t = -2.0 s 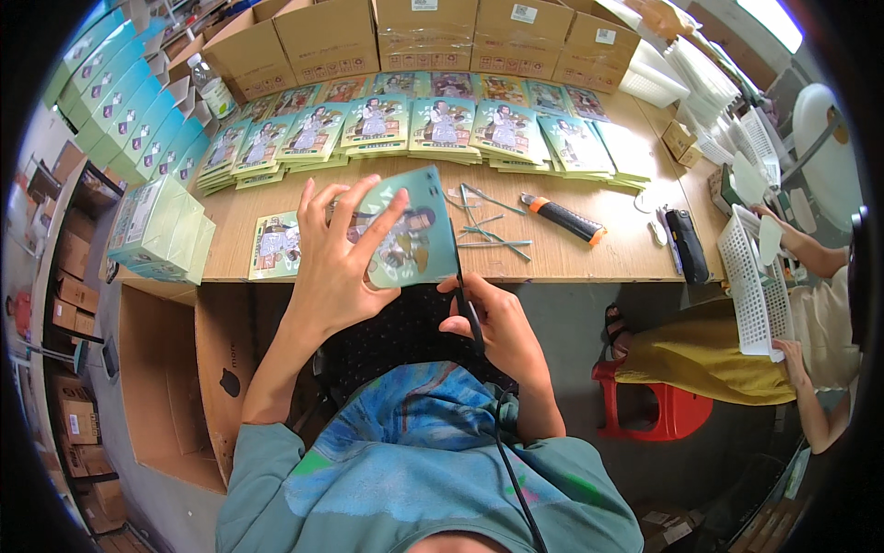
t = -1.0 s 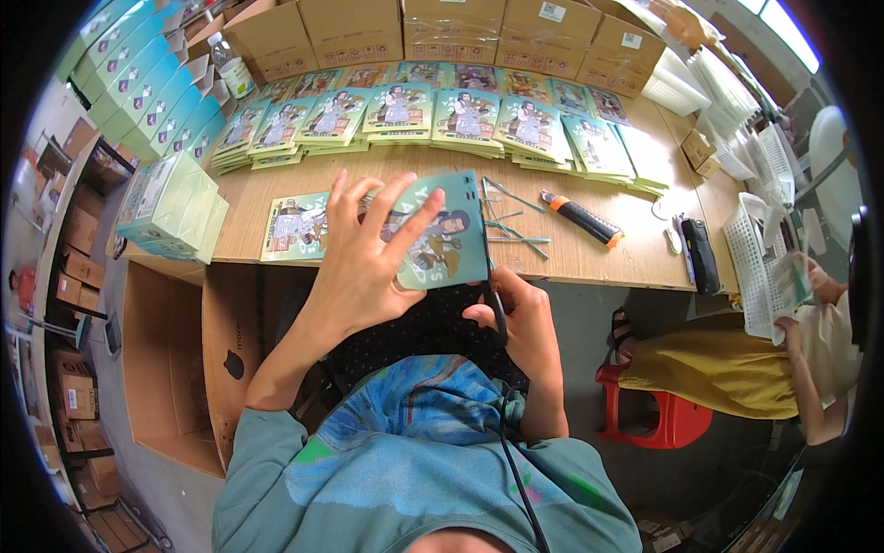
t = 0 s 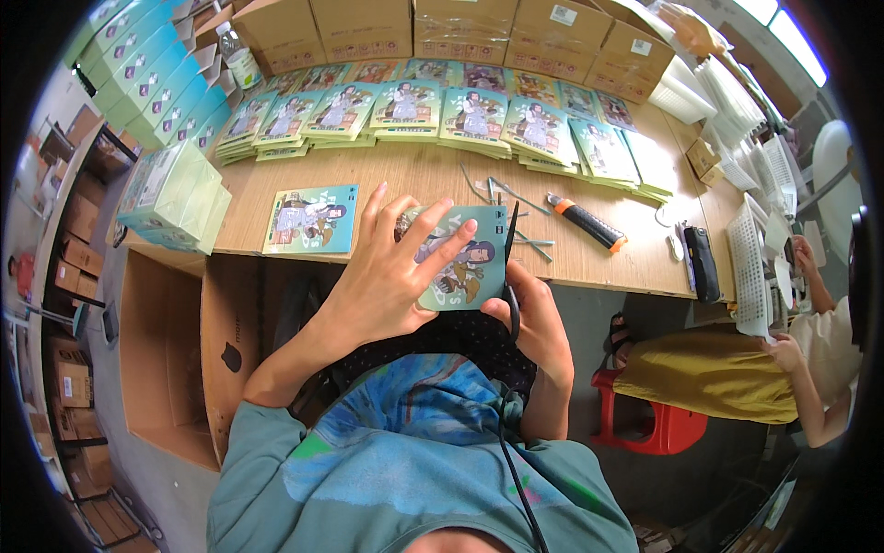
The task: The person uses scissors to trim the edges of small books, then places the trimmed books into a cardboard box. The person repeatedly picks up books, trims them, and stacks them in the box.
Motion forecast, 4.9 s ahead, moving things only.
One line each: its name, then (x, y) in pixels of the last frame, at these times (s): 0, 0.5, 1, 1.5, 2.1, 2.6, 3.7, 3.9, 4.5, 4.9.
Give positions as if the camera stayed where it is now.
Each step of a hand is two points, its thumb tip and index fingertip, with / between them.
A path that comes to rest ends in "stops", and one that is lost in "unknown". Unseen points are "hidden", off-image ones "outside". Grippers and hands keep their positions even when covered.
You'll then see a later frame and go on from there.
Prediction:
black scissors: (508, 279) (507, 267) (502, 249) (501, 241) (540, 230) (540, 258) (513, 276) (518, 276) (508, 288) (498, 293)
teal illustrated booklet packet: (449, 257) (448, 257) (444, 246) (443, 249) (408, 218) (388, 261) (356, 189) (275, 52) hidden hidden
teal illustrated booklet packet: (311, 220) (311, 220) (311, 220) (311, 220) (311, 220) (311, 220) (311, 220) (311, 220) (312, 221) (311, 250)
left hand: (432, 301)/(476, 230) (427, 300)/(474, 226) (423, 293)/(467, 216) (421, 298)/(467, 222) (431, 262)/(379, 159) (423, 270)/(350, 230) (392, 197)/(293, 142) (316, 62)/(244, 55) (348, 259)/(345, 182) (336, 287)/(340, 208)
right hand: (470, 303)/(482, 271) (471, 283)/(484, 255) (468, 263)/(481, 252) (467, 259)/(477, 241) (503, 240)/(524, 226) (505, 277)/(525, 257) (484, 305)/(504, 279) (488, 305)/(507, 277) (481, 311)/(500, 282) (472, 315)/(494, 287)

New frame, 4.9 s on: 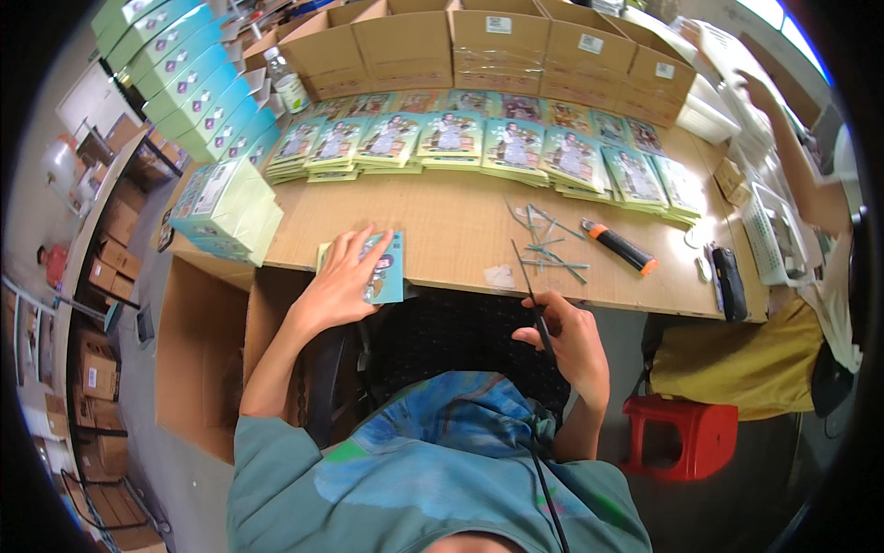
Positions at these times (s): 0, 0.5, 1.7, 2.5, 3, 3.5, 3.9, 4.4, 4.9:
black scissors: (536, 312) (542, 309) (518, 318) (521, 315) (531, 314) (535, 311) (541, 307) (545, 306) (544, 295)
teal illustrated booklet packet: (362, 267) (399, 227) (477, 230) (466, 229) (482, 246) (482, 248) (492, 262) (499, 277) (495, 267)
left hand: (382, 304)/(389, 230) (435, 263)/(399, 187) (466, 260)/(481, 182) (461, 258)/(466, 179) (480, 281)/(495, 201) (476, 285)/(495, 203) (474, 298)/(507, 219) (479, 312)/(517, 236) (481, 304)/(510, 226)
right hand: (511, 333)/(532, 308) (515, 331)/(538, 307) (479, 340)/(506, 298) (487, 330)/(511, 313) (493, 332)/(517, 303) (500, 326)/(522, 311) (503, 325)/(520, 305) (507, 327)/(521, 299) (508, 309)/(522, 291)

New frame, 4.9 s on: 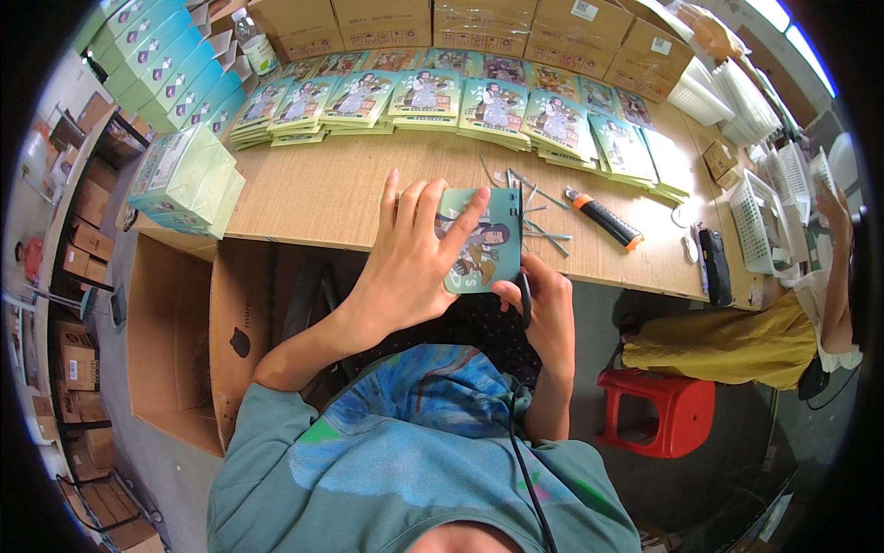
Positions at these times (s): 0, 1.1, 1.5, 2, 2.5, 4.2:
black scissors: (524, 268) (507, 220) (507, 217) (510, 216) (547, 234) (711, 294)
teal illustrated booklet packet: (472, 241) (456, 212) (458, 220) (459, 220) (429, 212) hidden
left hand: (454, 276)/(489, 192) (458, 241)/(465, 165) (452, 252)/(470, 172) (456, 251)/(468, 170) (458, 247)/(407, 127) (725, 149)/(684, 118)
right hand: (484, 282)/(499, 262) (475, 228)/(491, 228) (477, 228)/(485, 216) (477, 227)/(490, 223) (513, 252)/(557, 235) (701, 304)/(691, 312)

